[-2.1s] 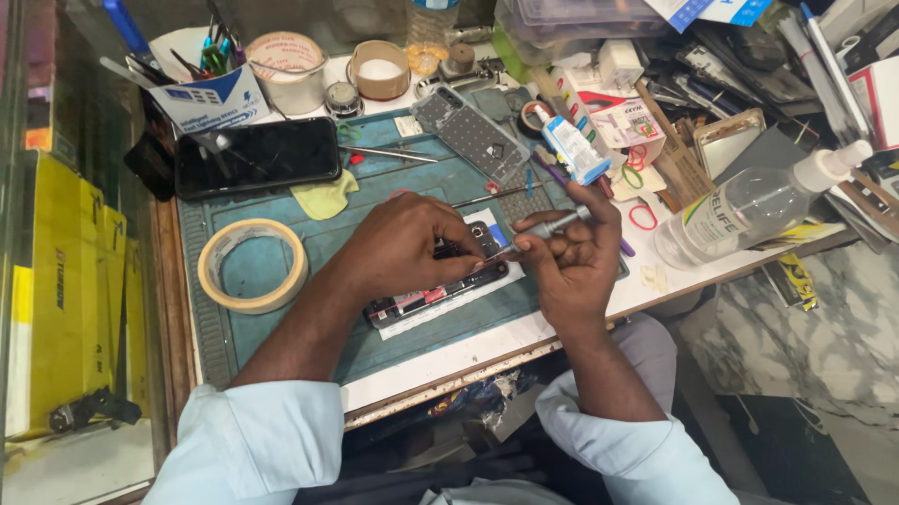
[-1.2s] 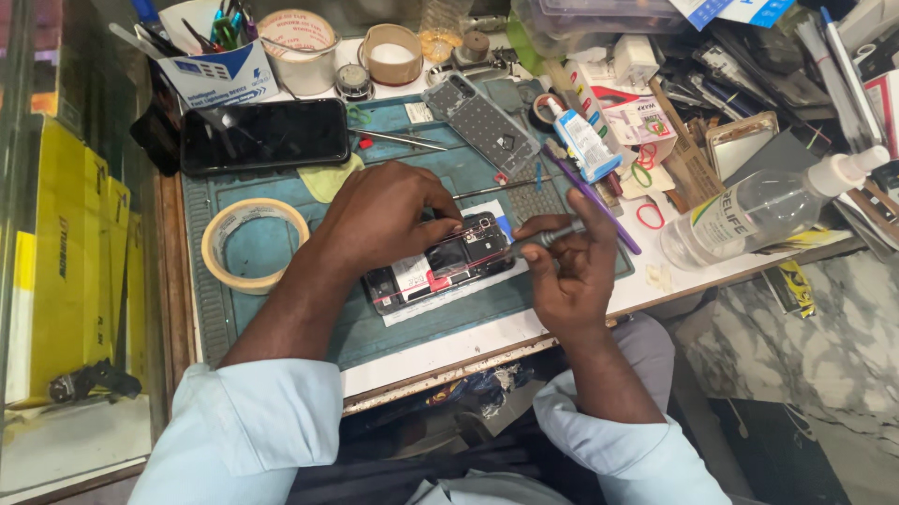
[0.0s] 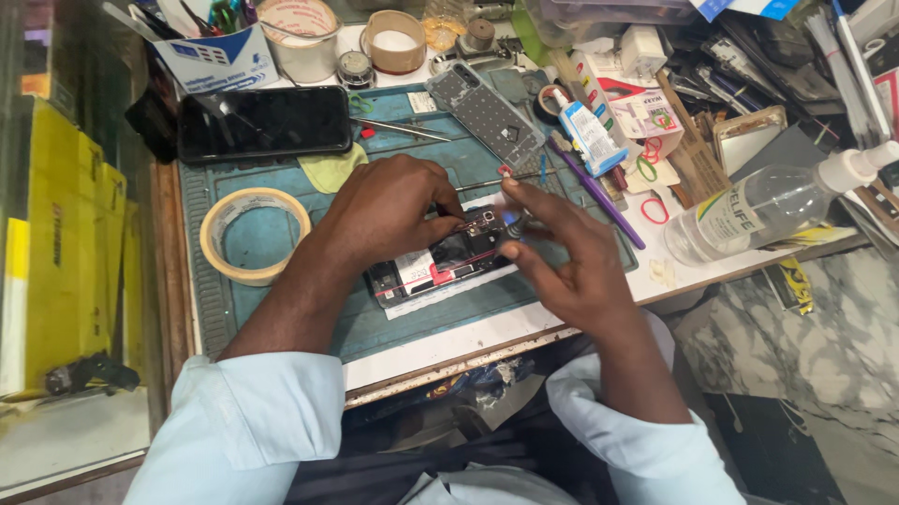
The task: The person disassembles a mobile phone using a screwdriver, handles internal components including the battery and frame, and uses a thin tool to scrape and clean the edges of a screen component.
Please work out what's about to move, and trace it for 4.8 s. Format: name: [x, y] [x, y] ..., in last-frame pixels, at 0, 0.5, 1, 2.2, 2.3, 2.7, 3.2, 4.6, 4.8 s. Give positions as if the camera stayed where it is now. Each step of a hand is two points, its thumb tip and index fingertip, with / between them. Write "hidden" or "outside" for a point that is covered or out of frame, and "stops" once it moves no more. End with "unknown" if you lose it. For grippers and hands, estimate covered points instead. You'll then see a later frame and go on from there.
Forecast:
gray precision screwdriver: [517, 229] [520, 229] [529, 232] [572, 194] [571, 191] [566, 192] [553, 196] [521, 193] [513, 198]
opened black smartphone: [442, 261] [438, 257] [442, 252] [461, 240] [466, 237] [472, 234] [471, 235] [447, 254] [436, 261]
left hand: [452, 232]/[453, 219] [450, 227]/[451, 211] [456, 222]/[457, 207] [486, 210]/[500, 198] [493, 207]/[506, 198] [495, 205]/[510, 197] [491, 207]/[503, 200] [460, 233]/[461, 213] [453, 239]/[454, 215]
right hand: [508, 253]/[516, 186] [510, 250]/[525, 183] [510, 251]/[531, 181] [555, 202]/[619, 154] [556, 201]/[616, 155] [550, 203]/[602, 159] [539, 209]/[585, 165] [514, 212]/[541, 147] [491, 210]/[517, 148]

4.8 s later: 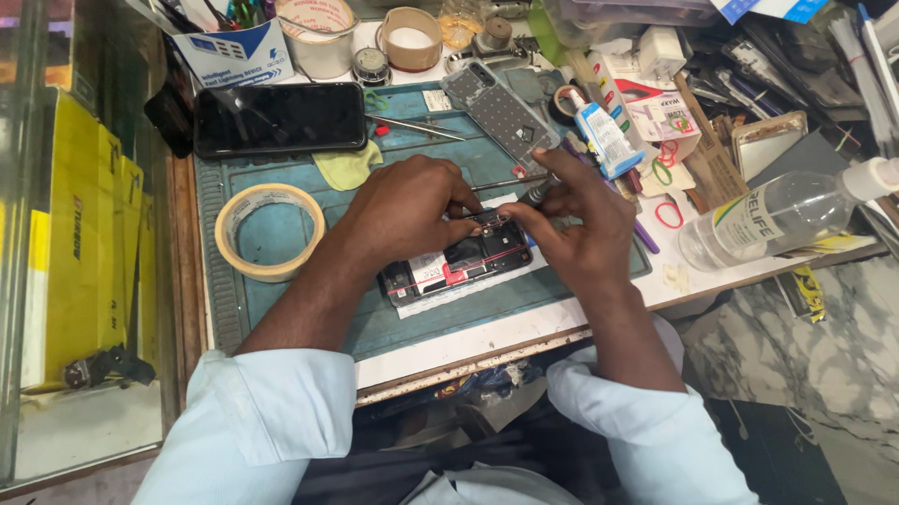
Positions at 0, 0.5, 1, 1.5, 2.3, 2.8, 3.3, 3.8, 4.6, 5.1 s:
gray precision screwdriver: [534, 195] [536, 195] [562, 184] [565, 181] [698, 168] [682, 188] [668, 193] [660, 183] [585, 163] [588, 162]
opened black smartphone: [455, 258] [451, 260] [469, 253] [473, 249] [467, 249] [485, 241] stops
left hand: [473, 236]/[473, 212] [468, 237]/[470, 216] [499, 226]/[497, 206] [500, 223]/[499, 203] [494, 219]/[493, 200] [529, 207]/[530, 191] [522, 210]/[523, 193] [512, 206]/[515, 197] [520, 196]/[531, 184] [530, 200]/[532, 192]
right hand: [511, 207]/[539, 145] [510, 208]/[537, 135] [548, 200]/[570, 133] [546, 195]/[567, 136] [676, 167]/[769, 125] [664, 189]/[714, 152] [652, 195]/[693, 159] [641, 179]/[696, 141] [565, 171]/[609, 121] [569, 171]/[614, 123]

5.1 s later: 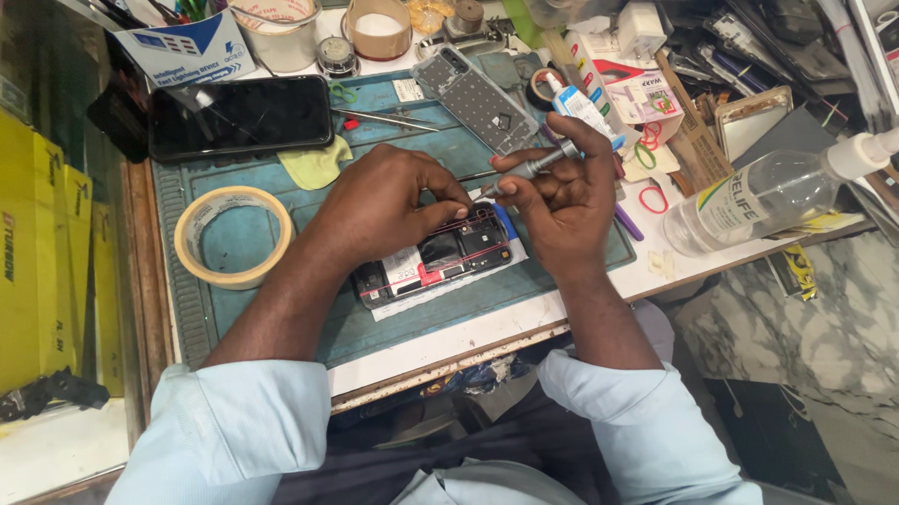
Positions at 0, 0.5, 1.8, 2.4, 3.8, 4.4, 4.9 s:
gray precision screwdriver: [528, 168] [543, 168] [504, 194] [327, 296] [337, 295] [542, 205] [571, 199]
opened black smartphone: [431, 255] [428, 258] [428, 258] [392, 269] [405, 263] stops
left hand: [461, 217]/[464, 206] [466, 195]/[466, 193] [421, 207]/[421, 201] [335, 271]/[339, 243] [356, 251]/[368, 227] [372, 263]/[374, 228] [382, 260]/[384, 222]
right hand: [507, 180]/[557, 119] [533, 177]/[585, 125] [490, 200]/[549, 151] [321, 308]/[315, 249] [332, 321]/[313, 260] [515, 211]/[571, 168] [551, 202]/[599, 151]

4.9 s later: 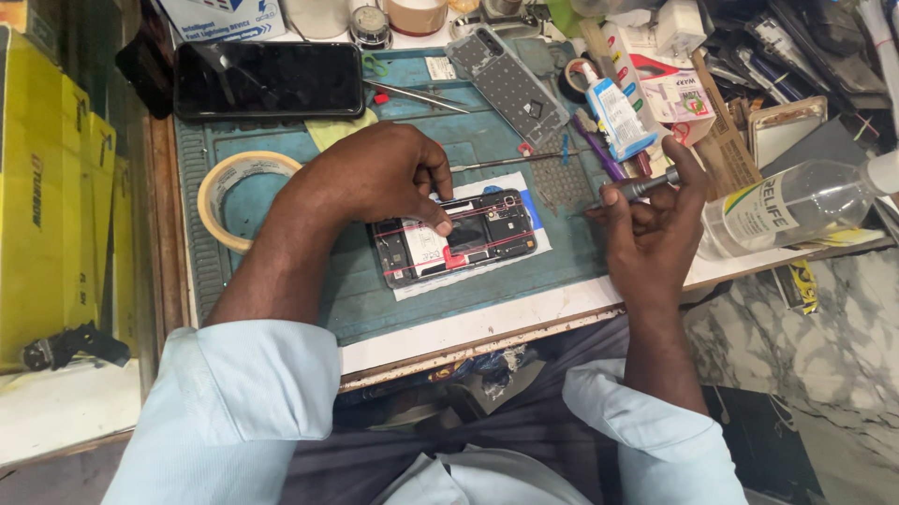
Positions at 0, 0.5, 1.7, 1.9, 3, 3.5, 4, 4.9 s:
gray precision screwdriver: [635, 189] [613, 190] [543, 187] [542, 184] [544, 180] [541, 184] stops
left hand: [437, 236]/[439, 198] [450, 214]/[448, 193] [427, 127]/[428, 132] [444, 179]/[442, 170] [459, 204]/[465, 187] [466, 212]/[466, 196] [468, 206]/[470, 196] [466, 197]/[467, 190]
right hand: [612, 191]/[672, 142] [590, 191]/[672, 149] [527, 192]/[602, 147] [524, 191]/[599, 145] [527, 189]/[600, 138] [523, 189]/[596, 138] [528, 192]/[599, 145] [520, 195]/[590, 145]

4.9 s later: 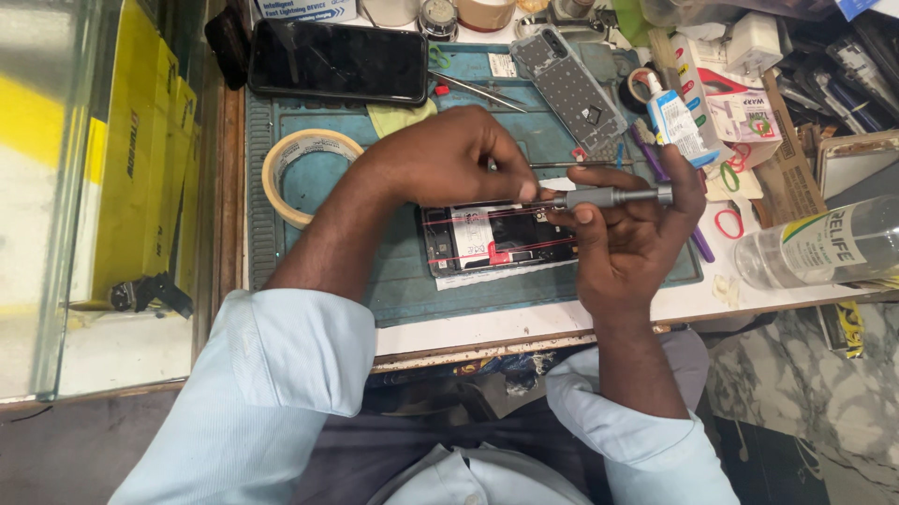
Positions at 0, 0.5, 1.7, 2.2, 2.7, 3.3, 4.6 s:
gray precision screwdriver: [604, 198] [501, 239] [424, 256] [433, 263] [438, 261] [675, 224] [634, 208]
opened black smartphone: [499, 238] [479, 237] [478, 236] [485, 236] [493, 239] [495, 243] [505, 243]
left hand: [528, 201]/[528, 194] [467, 222]/[466, 191] [460, 221]/[457, 191] [466, 228]/[464, 191] [473, 224]/[473, 190] [478, 231]/[480, 194] [545, 222]/[548, 206]
right hand: [585, 204]/[667, 162] [488, 253]/[537, 194] [419, 275]/[415, 212] [415, 283]/[417, 219] [429, 280]/[422, 223] [651, 230]/[728, 188] [622, 204]/[683, 184]

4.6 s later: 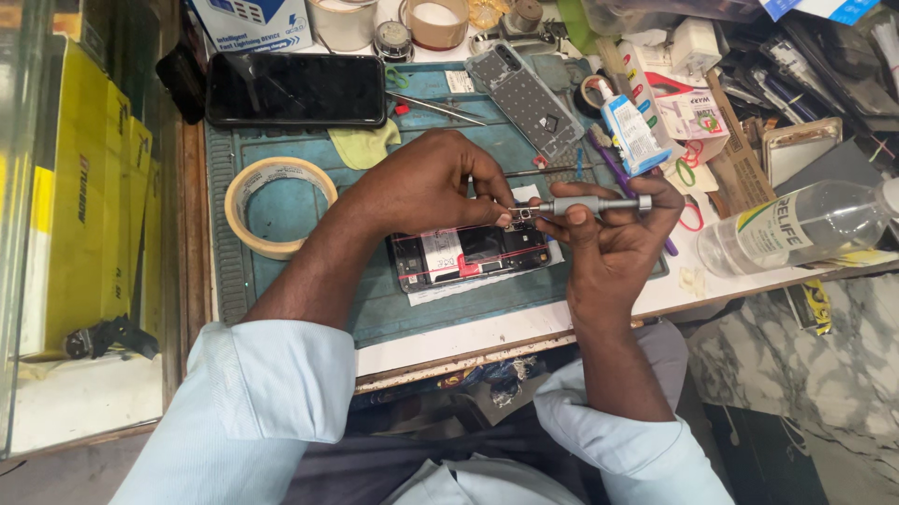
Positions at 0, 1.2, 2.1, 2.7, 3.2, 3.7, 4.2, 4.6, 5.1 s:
gray precision screwdriver: [587, 206] [576, 219] [611, 211] [661, 219] [675, 210] [688, 204] stops
opened black smartphone: [468, 250] [468, 250] [468, 250] [479, 253] [500, 246] [516, 238] stops
left hand: [506, 227]/[508, 212] [494, 236]/[501, 227] [488, 211]/[510, 190] [460, 235]/[457, 209] [494, 286]/[490, 206] [509, 280]/[518, 190] [516, 277]/[527, 186] [513, 281]/[521, 189] [516, 281]/[522, 192]
right hand: [575, 204]/[629, 181] [555, 220]/[618, 181] [599, 213]/[665, 167] [638, 216]/[735, 183] [655, 206]/[742, 177] [672, 201]/[755, 171] stops

